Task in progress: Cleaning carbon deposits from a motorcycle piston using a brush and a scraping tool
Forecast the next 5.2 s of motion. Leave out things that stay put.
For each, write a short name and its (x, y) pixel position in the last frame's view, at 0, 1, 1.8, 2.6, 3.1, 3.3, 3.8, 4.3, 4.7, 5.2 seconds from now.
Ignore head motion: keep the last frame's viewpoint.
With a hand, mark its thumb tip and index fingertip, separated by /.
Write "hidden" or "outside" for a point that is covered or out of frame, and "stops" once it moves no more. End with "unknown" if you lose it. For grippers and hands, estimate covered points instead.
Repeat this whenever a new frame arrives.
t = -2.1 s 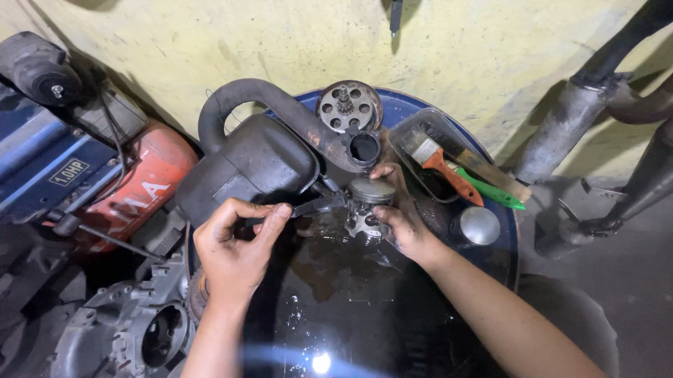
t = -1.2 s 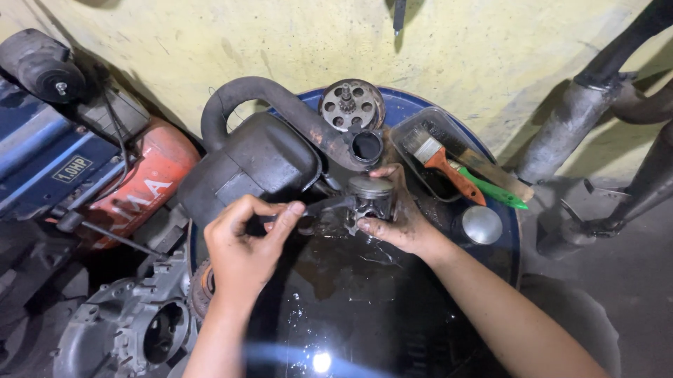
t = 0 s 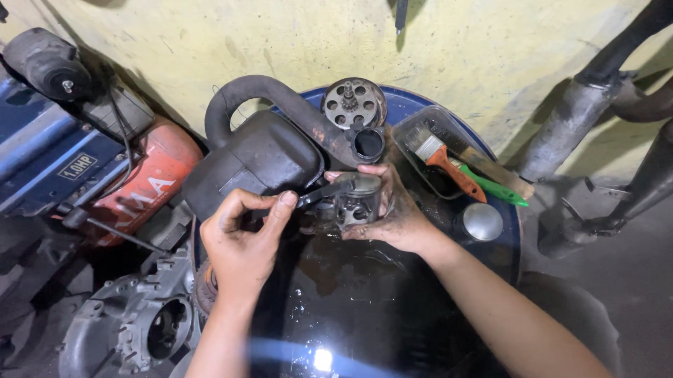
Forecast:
metal motorcycle piston: (359, 201) (353, 196) (381, 198) (359, 201) (365, 199) (354, 201) (367, 195) stops
small black cleaning brush: (300, 201) (283, 195) (289, 201) (307, 205) (308, 204) (302, 202) (306, 204) (326, 209) stops
left hand: (291, 195)/(276, 205) (269, 193)/(258, 204) (276, 196)/(263, 207) (301, 200)/(287, 209) (300, 200)/(287, 210) (292, 197)/(282, 205) (298, 199)/(284, 209) (325, 206)/(305, 217) (320, 202)/(298, 212) (323, 204)/(306, 215)
right hand: (346, 236)/(358, 168) (365, 192)/(346, 184) (409, 166)/(342, 183) (359, 218)/(340, 181) (364, 216)/(355, 175) (352, 223)/(331, 177) (351, 221)/(337, 190) (343, 221)/(345, 172) (345, 225)/(347, 176) (348, 221)/(350, 175)

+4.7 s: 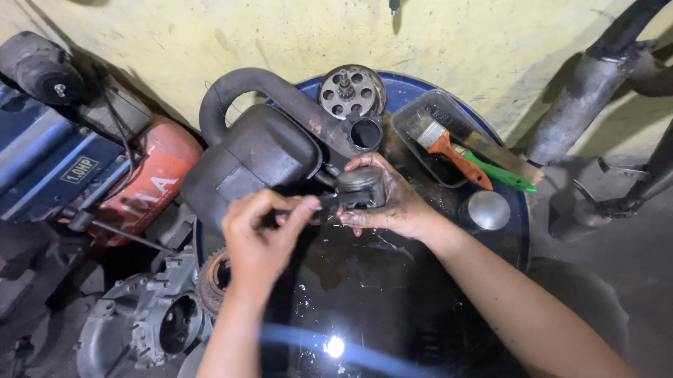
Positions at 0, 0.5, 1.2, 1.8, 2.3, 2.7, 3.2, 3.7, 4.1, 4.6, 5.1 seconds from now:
small black cleaning brush: (321, 203) (325, 206) (338, 204) (342, 210) (318, 206) (328, 207) (319, 207) (338, 209) (320, 204) (345, 210) (333, 207)
left hand: (317, 200)/(295, 212) (320, 202)/(303, 215) (334, 203)/(312, 217) (335, 211)/(318, 224) (311, 203)/(287, 219) (320, 208)/(301, 225) (314, 204)/(293, 217) (333, 207)/(314, 218) (315, 201)/(293, 217) (342, 211)/(323, 223) (327, 207)/(306, 219)

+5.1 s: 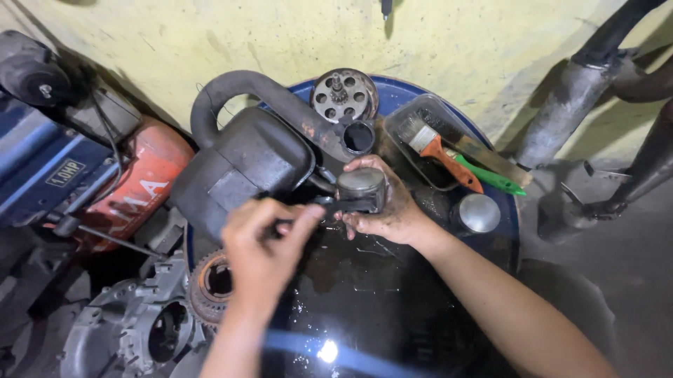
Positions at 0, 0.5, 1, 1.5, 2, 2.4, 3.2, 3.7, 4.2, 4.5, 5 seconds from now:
small black cleaning brush: (326, 209) (310, 207) (330, 208) (337, 214) (316, 209) (330, 212) (320, 206) (338, 216) (314, 207) stops
left hand: (320, 209)/(299, 221) (304, 206)/(281, 218) (326, 209)/(305, 218) (336, 215)/(314, 227) (308, 206)/(289, 222) (327, 215)/(303, 227) (313, 205)/(293, 215) (332, 216)/(313, 227) (308, 201)/(287, 215) (305, 202)/(285, 216) (306, 205)/(284, 221)

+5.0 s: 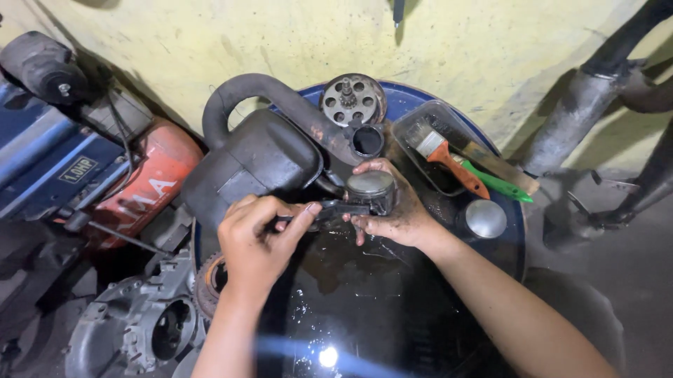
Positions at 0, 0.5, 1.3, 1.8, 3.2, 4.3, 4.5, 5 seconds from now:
small black cleaning brush: (322, 209) (321, 208) (340, 213) (342, 218) (304, 209) (313, 202) (316, 204) (310, 201)
left hand: (317, 205)/(295, 221) (318, 206)/(301, 217) (337, 211)/(314, 222) (340, 216)/(322, 225) (294, 206)/(290, 201) (306, 208)/(305, 198) (310, 211)/(308, 201) (306, 203)/(301, 195)

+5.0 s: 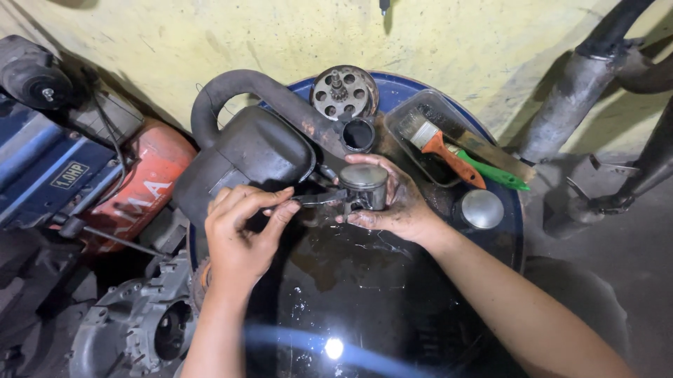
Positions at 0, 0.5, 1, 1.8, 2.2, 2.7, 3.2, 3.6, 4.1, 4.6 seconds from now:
metal motorcycle piston: (364, 188) (365, 188) (363, 187) (369, 188) (372, 188) (377, 187) (373, 187) stops
small black cleaning brush: (300, 200) (303, 201) (307, 199) (307, 202) (314, 206) (317, 204) (322, 207) (306, 204) (317, 206) (314, 205)
left hand: (296, 202)/(290, 193) (301, 199)/(295, 200) (303, 199)/(298, 202) (303, 206)/(295, 207) (308, 211)/(299, 210) (308, 208)/(297, 216) (318, 212)/(310, 215) (300, 207)/(293, 207) (313, 211)/(307, 213) (312, 210)/(310, 203)
right hand: (342, 229)/(342, 161) (344, 227)/(350, 157) (338, 225)/(343, 163) (345, 212)/(366, 160) (340, 215)/(360, 160) (344, 216)/(358, 165) (340, 220)/(359, 162) stops

